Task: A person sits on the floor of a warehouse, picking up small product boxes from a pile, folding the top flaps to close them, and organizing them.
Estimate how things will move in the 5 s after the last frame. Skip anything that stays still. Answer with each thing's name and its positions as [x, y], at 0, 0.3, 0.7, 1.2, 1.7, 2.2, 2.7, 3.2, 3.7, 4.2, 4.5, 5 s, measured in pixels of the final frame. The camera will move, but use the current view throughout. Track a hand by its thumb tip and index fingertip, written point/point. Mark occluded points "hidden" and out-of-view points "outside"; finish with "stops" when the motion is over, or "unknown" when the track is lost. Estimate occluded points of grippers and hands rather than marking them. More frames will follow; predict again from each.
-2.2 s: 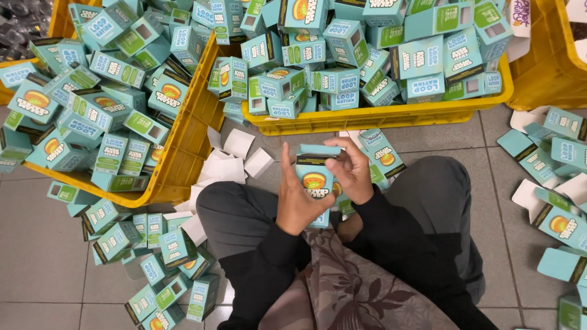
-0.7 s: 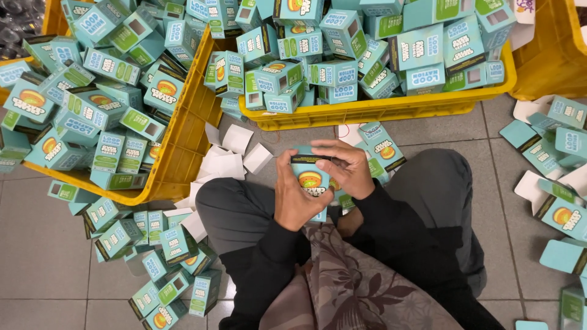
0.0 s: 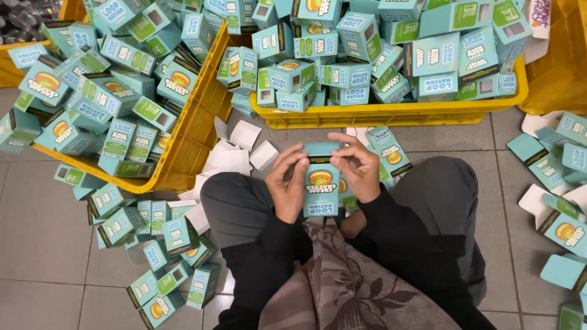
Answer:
teal product box: [321, 182] [322, 185] [323, 186] [305, 186] [320, 162] [221, 166] [239, 162] [272, 147] [304, 148] [316, 159] [322, 155] [321, 157]
white cardboard insert: [263, 155] [263, 155] [263, 155] [263, 155] [263, 155] [263, 152] [273, 154] [308, 150] hidden hidden hidden hidden
left hand: [305, 158]/[306, 153] [310, 160]/[288, 149] [307, 153]/[292, 153] [295, 154]/[291, 155] [330, 177]/[301, 152] [240, 164]/[207, 174] [256, 158]/[227, 163] [287, 156]/[256, 146] [295, 148]/[293, 144] [302, 161]/[313, 160] [303, 156]/[317, 153] [330, 160]/[310, 149]
right hand: [331, 158]/[332, 157] [331, 152]/[340, 150] [331, 149]/[346, 142] [340, 177]/[307, 148] [320, 181]/[321, 155] [285, 161]/[270, 146] [286, 163]/[281, 148] [324, 148]/[318, 133] [322, 159]/[313, 159] [334, 181]/[325, 180] [341, 181]/[331, 185] [338, 167]/[329, 169]

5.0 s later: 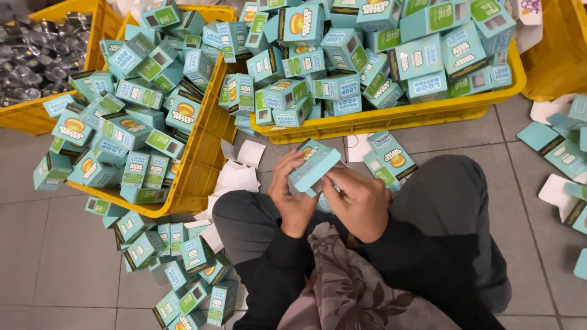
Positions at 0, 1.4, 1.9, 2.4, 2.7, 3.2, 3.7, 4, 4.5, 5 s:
teal product box: [313, 166] [316, 170] [302, 170] [310, 187] [314, 198] [310, 185] [315, 186] [313, 187] [308, 188] [306, 189]
left hand: [324, 168]/[303, 160] [323, 170]/[309, 160] [325, 189]/[280, 156] [328, 215]/[295, 186] [325, 213]/[302, 196] [337, 201]/[290, 162] [336, 202]/[286, 167] [335, 201]/[282, 167] [332, 198]/[278, 159] [328, 198]/[279, 162]
right hand: [328, 174]/[318, 176] [328, 177]/[332, 198] [337, 185]/[334, 175] [328, 204]/[319, 184] [326, 209]/[329, 197] [319, 187]/[322, 150] [324, 168]/[318, 160] [323, 170]/[316, 164] [314, 186]/[308, 164] [309, 186]/[305, 168]

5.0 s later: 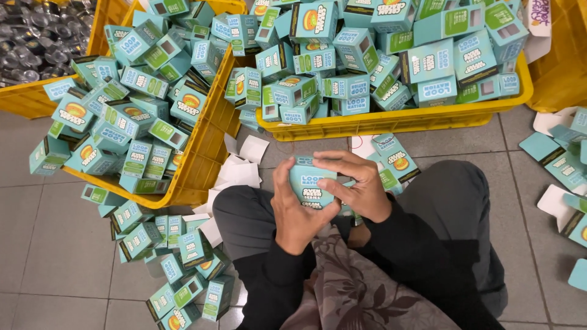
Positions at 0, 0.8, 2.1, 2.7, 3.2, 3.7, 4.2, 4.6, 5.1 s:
teal product box: [314, 184] [316, 181] [313, 177] [291, 186] [298, 177] [244, 118] [69, 59] [163, 101] [163, 101]
left hand: [335, 194]/[288, 156] [340, 191]/[294, 167] [292, 180]/[295, 151] [263, 183]/[279, 160] [270, 167]/[278, 151] [241, 124]/[221, 121] [100, 77]/[62, 64] [134, 71]/[91, 55] [300, 168]/[288, 152]
right hand: [317, 180]/[314, 162] [321, 177]/[324, 168] [319, 194]/[346, 165] [317, 203]/[301, 169] [314, 171]/[309, 150] [326, 167]/[328, 153] [322, 182]/[318, 169] [331, 188]/[328, 174] [388, 179]/[397, 167]

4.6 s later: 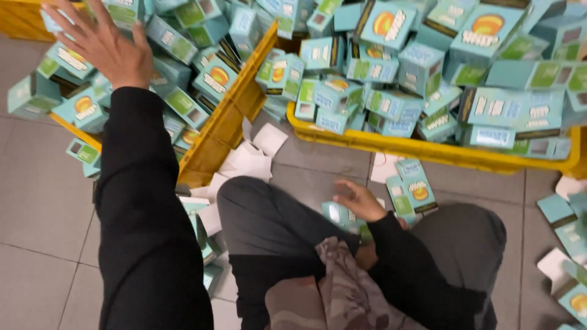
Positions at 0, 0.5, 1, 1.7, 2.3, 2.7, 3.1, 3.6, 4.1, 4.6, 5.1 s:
teal product box: [344, 217] [344, 217] [352, 216] [400, 246] [368, 225] [381, 223] [425, 267] [398, 273] outside outside [410, 296]
left hand: [139, 21]/outside [312, 176]/[305, 158] [317, 187]/[316, 175] [367, 217]/[336, 166] [321, 173]/[332, 175] [316, 183]/[327, 169] [379, 238]/[351, 177] [352, 214]/[331, 193] [352, 217]/[342, 188] [358, 223]/[357, 207] [365, 236]/[322, 175]
right hand: [338, 201]/[336, 185] [388, 197]/[400, 186] [358, 208]/[354, 198] [374, 231]/[347, 189] [352, 205]/[354, 189] [364, 199]/[357, 185] [356, 231]/[381, 172] [349, 222]/[367, 181] [362, 223]/[372, 181] [375, 208]/[375, 214] [361, 206]/[391, 168]

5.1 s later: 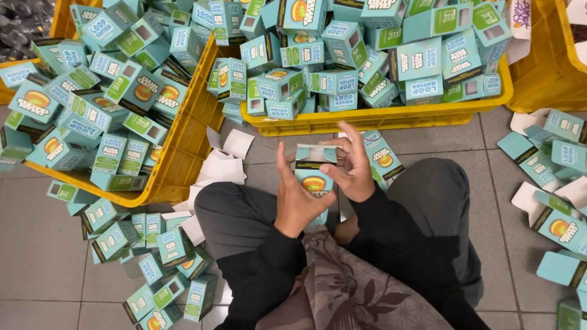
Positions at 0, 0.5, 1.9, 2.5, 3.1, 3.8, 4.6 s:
teal product box: [315, 182] [318, 181] [311, 181] [313, 177] [297, 178] [247, 163] [240, 186]
white cardboard insert: [214, 138] [214, 138] [214, 138] [214, 138] [214, 138] [214, 138] [259, 141]
left hand: [331, 192]/[280, 143] [331, 195]/[282, 146] [332, 185]/[295, 150] [336, 181]/[291, 159] [280, 150]/[280, 142] [255, 185]/[226, 158] [257, 188]/[233, 187]
right hand: [321, 164]/[341, 125] [329, 156]/[326, 144] [319, 171]/[322, 157] [323, 165]/[332, 146] [300, 146]/[301, 139] [260, 178]/[252, 164] [278, 156]/[281, 154]

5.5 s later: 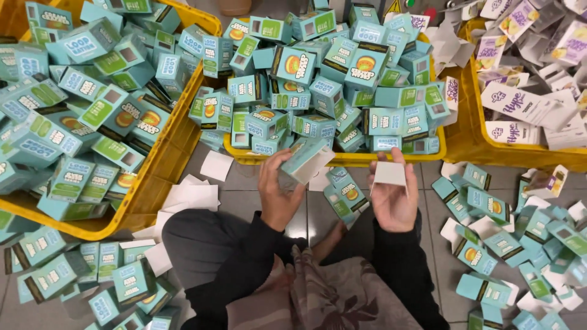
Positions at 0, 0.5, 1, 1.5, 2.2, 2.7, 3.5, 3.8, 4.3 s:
teal product box: [307, 160] [319, 153] [299, 157] [292, 159] [291, 156] [330, 213] [325, 214] [323, 210] [321, 210]
white cardboard insert: [390, 176] [344, 172] [304, 182] [296, 178] [289, 173] hidden hidden hidden hidden
left hand: [308, 173]/[290, 154] [317, 171]/[304, 150] [297, 171]/[283, 152] [290, 173]/[276, 154] [295, 180]/[265, 148] [332, 247]/[320, 212] [331, 235]/[296, 181] [343, 236]/[288, 173] [338, 235]/[286, 175]
right hand: [411, 165]/[393, 148] [351, 157]/[356, 155] [321, 170]/[303, 157] [309, 160]/[291, 157] [313, 177]/[308, 160] [343, 237]/[343, 209] [326, 219]/[340, 190] [334, 210]/[332, 199] [329, 196]/[328, 187]

